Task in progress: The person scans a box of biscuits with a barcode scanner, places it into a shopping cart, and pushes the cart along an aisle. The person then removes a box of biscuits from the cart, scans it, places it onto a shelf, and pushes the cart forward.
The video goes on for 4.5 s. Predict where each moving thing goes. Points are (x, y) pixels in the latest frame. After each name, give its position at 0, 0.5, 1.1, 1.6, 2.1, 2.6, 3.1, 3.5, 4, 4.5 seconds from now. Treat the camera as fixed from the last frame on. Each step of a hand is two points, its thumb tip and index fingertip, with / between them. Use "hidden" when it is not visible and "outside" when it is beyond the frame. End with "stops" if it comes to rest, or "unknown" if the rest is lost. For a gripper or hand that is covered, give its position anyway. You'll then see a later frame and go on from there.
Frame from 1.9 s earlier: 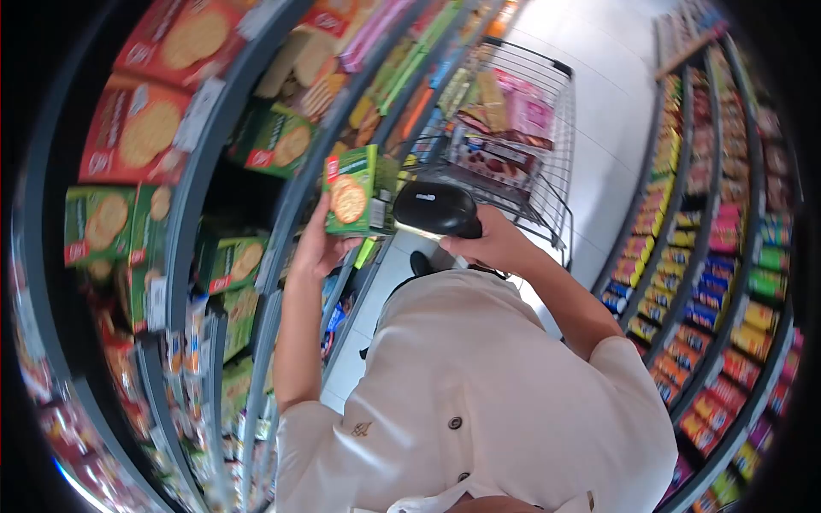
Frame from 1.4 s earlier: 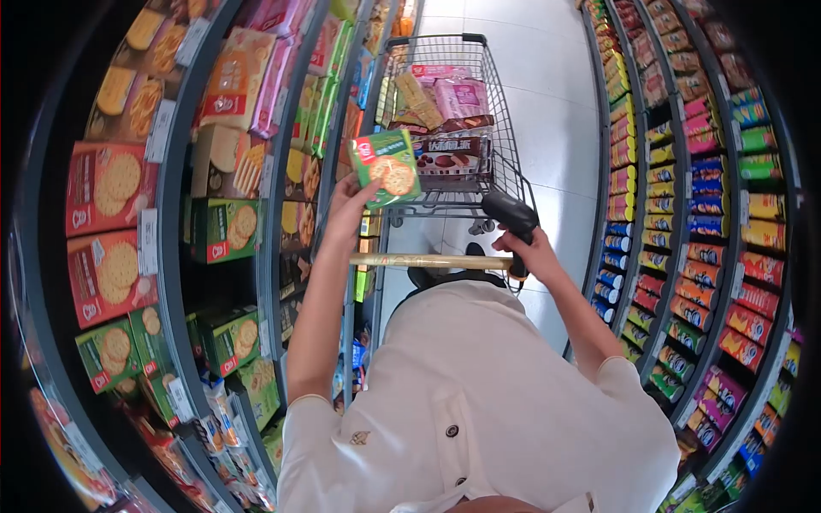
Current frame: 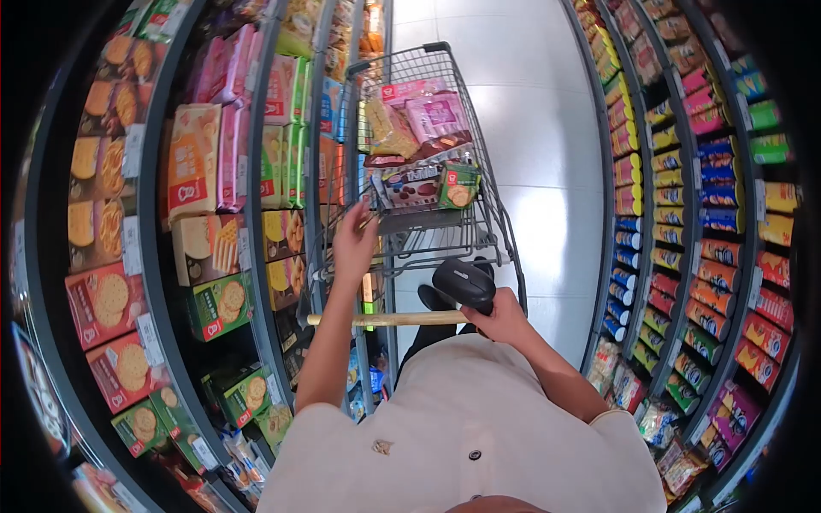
wire shopping cart: (418, 169) (406, 171) (402, 173) (399, 181) (401, 185) (398, 186) (402, 180) (402, 182) (407, 182) (401, 176)
left hand: (375, 221)/(363, 203) (351, 288)/(343, 288) (338, 300)/(333, 286) outside outside outside outside outside (307, 350)/(297, 333) (340, 291)/(336, 294)
right hand: (465, 312)/(467, 305) (457, 297)/(462, 295) (468, 292)/(479, 293) (467, 288)/(472, 288) (465, 290)/(471, 287) (466, 291)/(471, 289) (465, 290)/(474, 287) (465, 293)/(475, 292) (461, 303)/(472, 300) (465, 297)/(474, 295)

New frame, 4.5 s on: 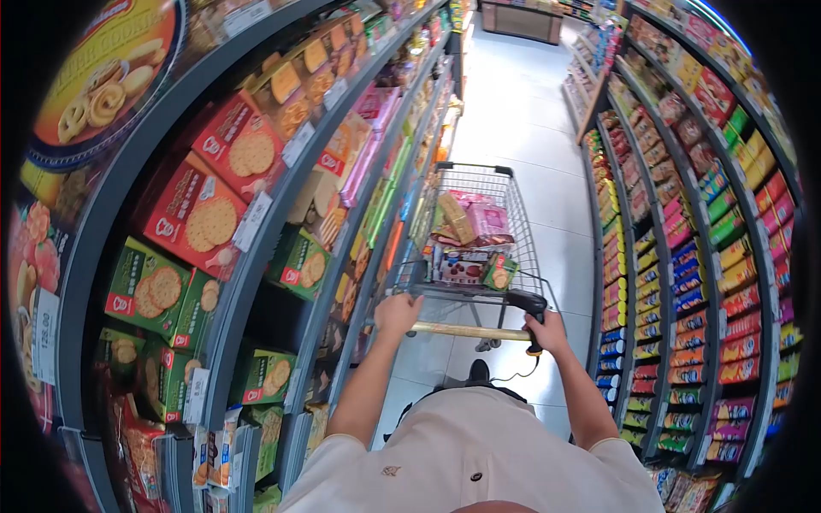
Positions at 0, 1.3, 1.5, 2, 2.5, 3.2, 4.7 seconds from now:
black barcode scanner: (530, 308) (544, 259) (554, 242) (606, 214) (572, 218) (562, 191) (546, 167)
wire shopping cart: (470, 246) (502, 199) (504, 192) (516, 191) (511, 173) (495, 157) (491, 131)
left hand: (422, 300)/(410, 307) (450, 249)/(439, 257) (456, 239)/(445, 246) (462, 227)/(450, 233) (462, 212)/(451, 218) (460, 191)/(449, 199) (466, 161)/(455, 169)
right hand: (527, 317)/(529, 322) (546, 272)/(546, 274) (551, 251)/(550, 253) (596, 234)/(601, 223) (566, 239)/(575, 222) (558, 206)/(570, 197) (548, 180)/(554, 170)

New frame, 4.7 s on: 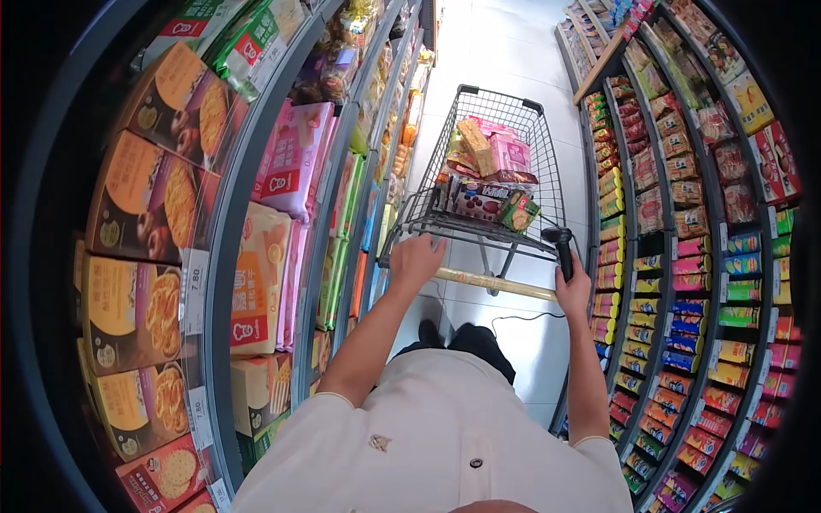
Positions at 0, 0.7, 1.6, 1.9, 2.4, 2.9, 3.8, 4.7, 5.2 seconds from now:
black barcode scanner: (561, 245) (560, 183) (560, 145) (556, 132) (549, 118) (550, 107) (549, 69) (547, 43) (540, 34)
wire shopping cart: (486, 180) (502, 130) (510, 101) (503, 90) (497, 70) (495, 63) (501, 33) (510, 16) (505, 9)
left hand: (445, 242)/(429, 248) (450, 183)/(436, 191) (460, 136)/(449, 144) (458, 119)/(448, 127) (454, 102)/(441, 109) (460, 95)/(446, 101) (472, 64)/(457, 70) (478, 39)/(465, 46) (474, 28)/(462, 34)
right hand: (560, 269)/(571, 251) (561, 206)/(568, 192) (563, 162)/(567, 153) (559, 147)/(565, 140) (551, 132)/(558, 127) (553, 120)/(560, 117) (551, 78)/(558, 76) (551, 50)/(554, 49) (544, 41)/(547, 40)

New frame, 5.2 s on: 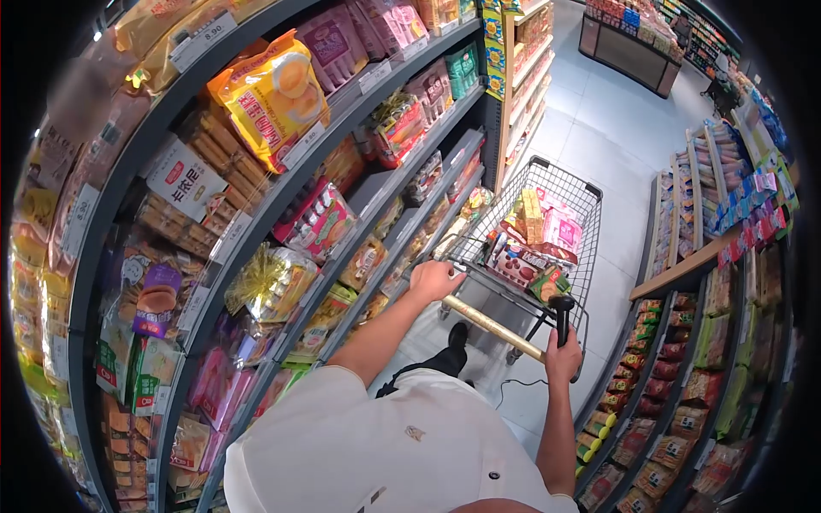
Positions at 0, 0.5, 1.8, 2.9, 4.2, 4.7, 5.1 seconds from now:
black barcode scanner: (562, 312) (577, 275) (603, 215) (617, 170) (617, 143) (615, 140) (616, 131)
wire shopping cart: (535, 246) (534, 207) (559, 157) (583, 128) (576, 99) (575, 97) (579, 93)
left hand: (464, 277)/(449, 276) (484, 240)/(470, 241) (523, 191)/(506, 197) (547, 151)/(534, 156) (554, 116)/(543, 122) (553, 113)/(543, 119) (558, 106)/(547, 111)
right hand: (555, 332)/(566, 324) (572, 292)/(584, 287) (601, 229)/(610, 226) (618, 179)/(623, 179) (617, 149)/(623, 151) (615, 145)/(622, 147) (616, 136)/(624, 138)

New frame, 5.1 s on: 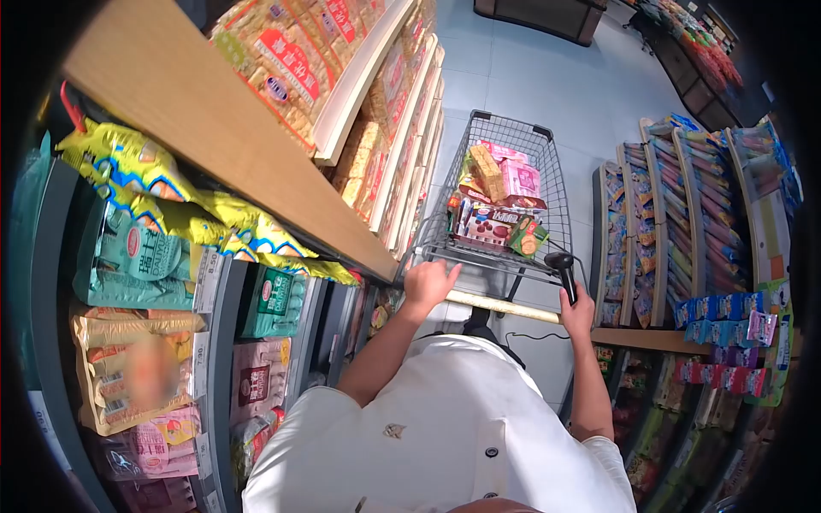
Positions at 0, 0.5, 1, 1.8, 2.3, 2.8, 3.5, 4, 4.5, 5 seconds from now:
black barcode scanner: (563, 269) (573, 226) (576, 207) (569, 208) (569, 217) (569, 236) (564, 273) (570, 287) (567, 312) (561, 341)
wire shopping cart: (499, 203) (516, 171) (518, 155) (515, 156) (508, 162) (497, 186) (480, 223) (492, 239) (506, 267) (499, 299)
left hand: (459, 266)/(441, 272) (476, 229)/(459, 236) (480, 210)/(466, 218) (478, 207)/(465, 213) (476, 214)/(462, 222) (473, 236)/(457, 245) (461, 274)/(445, 280) (468, 295)/(451, 300) (464, 327)/(448, 331) (458, 355)/(442, 357)
right hand: (562, 289)/(574, 280) (575, 245)/(582, 236) (578, 224)/(585, 216) (573, 227)/(579, 220) (571, 235)/(578, 230) (569, 254)/(578, 257) (563, 291)/(575, 285) (568, 307)/(578, 305) (567, 334)/(576, 326) (560, 360)/(570, 353)

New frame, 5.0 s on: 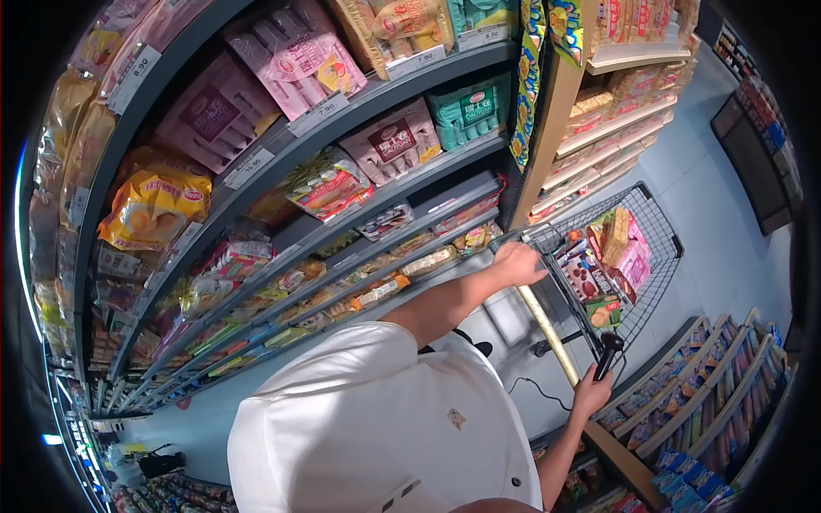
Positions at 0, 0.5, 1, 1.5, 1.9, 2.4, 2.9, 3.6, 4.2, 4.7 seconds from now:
black barcode scanner: (608, 351) (584, 364) (556, 378) (537, 384) (502, 384) (493, 406) (478, 423) (437, 435) (394, 441) (367, 442)
wire shopping cart: (604, 265) (571, 267) (532, 271) (510, 280) (490, 300) (480, 332) (474, 355) (424, 366) (380, 372) (355, 378)
left hand: (545, 275)/(529, 268) (517, 292)/(500, 283) (476, 299)/(464, 289) (450, 303)/(440, 294) (434, 311)/(423, 302) (417, 343)/(406, 334) (403, 365)/(393, 353) (367, 374)/(361, 362) (329, 378)/(328, 365) (311, 377)/(310, 367)
right hand: (595, 365)/(603, 370) (570, 379)/(577, 386) (539, 389)/(543, 397) (518, 399)/(517, 402) (482, 402)/(478, 404) (473, 419)/(475, 425) (459, 435)/(465, 443) (419, 442)/(427, 451) (376, 445)/(393, 456) (352, 446)/(361, 455)

